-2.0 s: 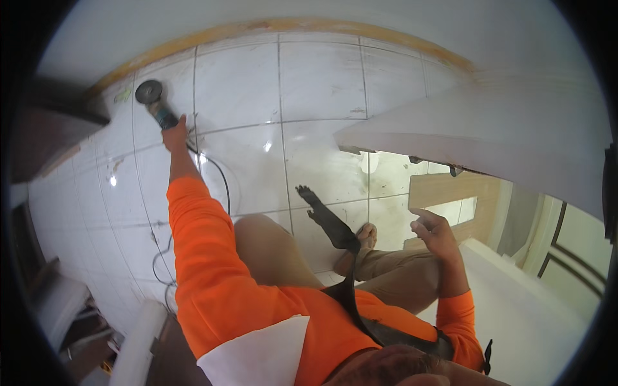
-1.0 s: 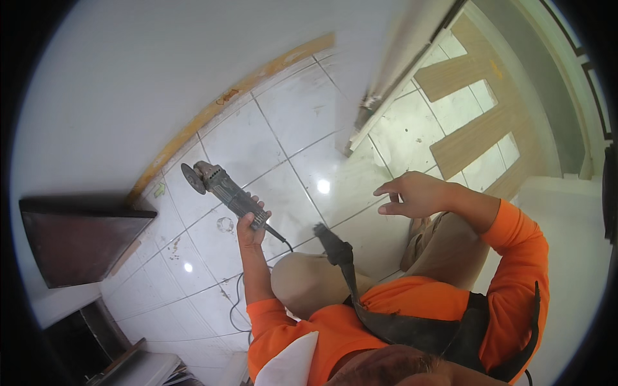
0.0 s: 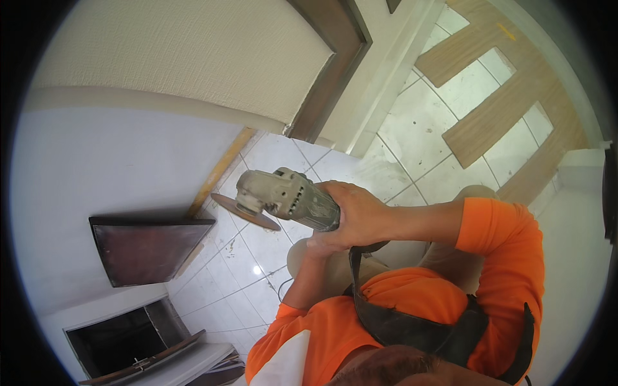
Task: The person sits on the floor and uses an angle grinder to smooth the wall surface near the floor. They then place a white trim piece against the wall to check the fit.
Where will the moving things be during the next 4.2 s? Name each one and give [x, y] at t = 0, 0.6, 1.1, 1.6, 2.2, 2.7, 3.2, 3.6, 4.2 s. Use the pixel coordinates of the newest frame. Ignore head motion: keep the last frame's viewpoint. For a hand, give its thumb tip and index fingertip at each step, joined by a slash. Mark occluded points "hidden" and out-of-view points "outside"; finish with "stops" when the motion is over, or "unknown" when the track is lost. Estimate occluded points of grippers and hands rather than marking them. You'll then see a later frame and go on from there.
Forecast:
corded angle grinder: [293, 202] [291, 192] [276, 194] [274, 200] [283, 203] [301, 210] [310, 204] stops
left hand: [351, 242]/[342, 195] [342, 230]/[339, 202] [312, 234]/[323, 208] [299, 239]/[317, 215] [340, 248]/[339, 229] [353, 252]/[355, 235] [363, 242]/[362, 232] [371, 240]/[364, 221] [366, 241]/[362, 224]
right hand: [318, 246]/[315, 190] [304, 228]/[308, 190] [277, 224]/[292, 198] [279, 231]/[283, 213] [294, 238]/[302, 209] [318, 249]/[318, 217] [321, 243]/[320, 220] [326, 240]/[325, 215] [329, 250]/[324, 224]

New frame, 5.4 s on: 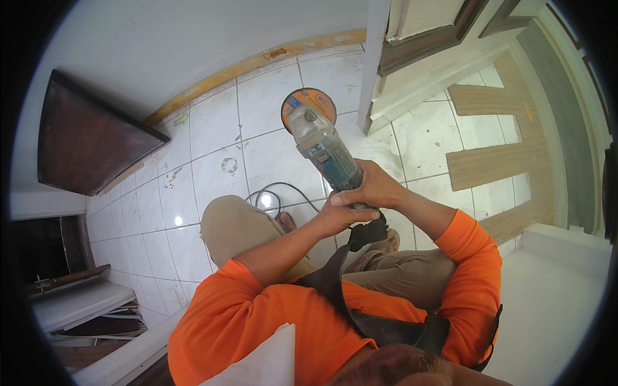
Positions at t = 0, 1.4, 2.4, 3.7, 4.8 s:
left hand: [375, 215]/[372, 202] [372, 215]/[369, 204] [372, 215]/[368, 194] [348, 171]/[348, 151] [348, 181]/[351, 143]
right hand: [334, 203]/[335, 177] [331, 196]/[334, 175] [335, 197]/[335, 167] [355, 173]/[349, 136] [361, 168]/[350, 132]

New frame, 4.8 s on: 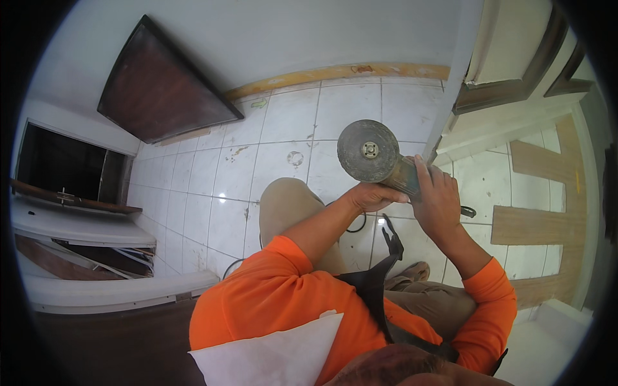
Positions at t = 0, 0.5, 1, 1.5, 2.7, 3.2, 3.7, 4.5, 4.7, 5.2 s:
corded angle grinder: [398, 174] [401, 175] [403, 189] [412, 185] [407, 182] [414, 185] [432, 192] [429, 190] [429, 189] [428, 186]
left hand: [404, 201]/[415, 168] [410, 194]/[416, 177] [414, 194]/[414, 199] [405, 181]/[410, 193] [387, 170]/[409, 183] [423, 188]/[423, 194] [443, 196]/[441, 205] [441, 192]/[438, 200] stops
right hand: [418, 193]/[418, 157] [415, 202]/[420, 161] [403, 222]/[418, 194] [402, 215]/[413, 198] [397, 210]/[406, 192] [409, 211]/[420, 195] [427, 214]/[438, 204] [425, 212]/[436, 201] stops

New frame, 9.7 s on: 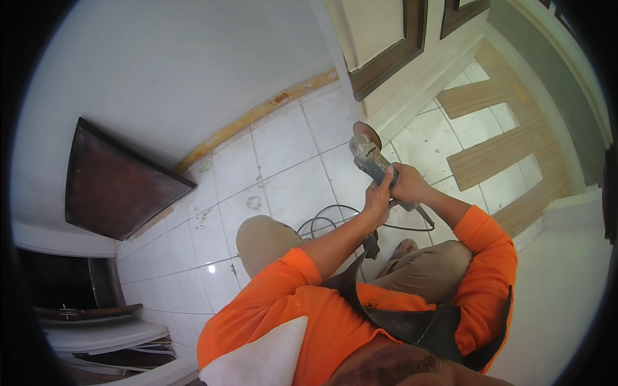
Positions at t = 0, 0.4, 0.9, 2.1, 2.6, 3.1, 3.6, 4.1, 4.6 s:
corded angle grinder: [379, 168] [377, 162] [375, 158] [375, 153] stops
left hand: [389, 167]/[393, 173] [389, 163]/[392, 169] [388, 159]/[392, 164] [388, 155]/[395, 161] stops
right hand: [384, 192]/[390, 175] [385, 187]/[390, 172] [384, 184]/[390, 167] [384, 185]/[392, 164] stops

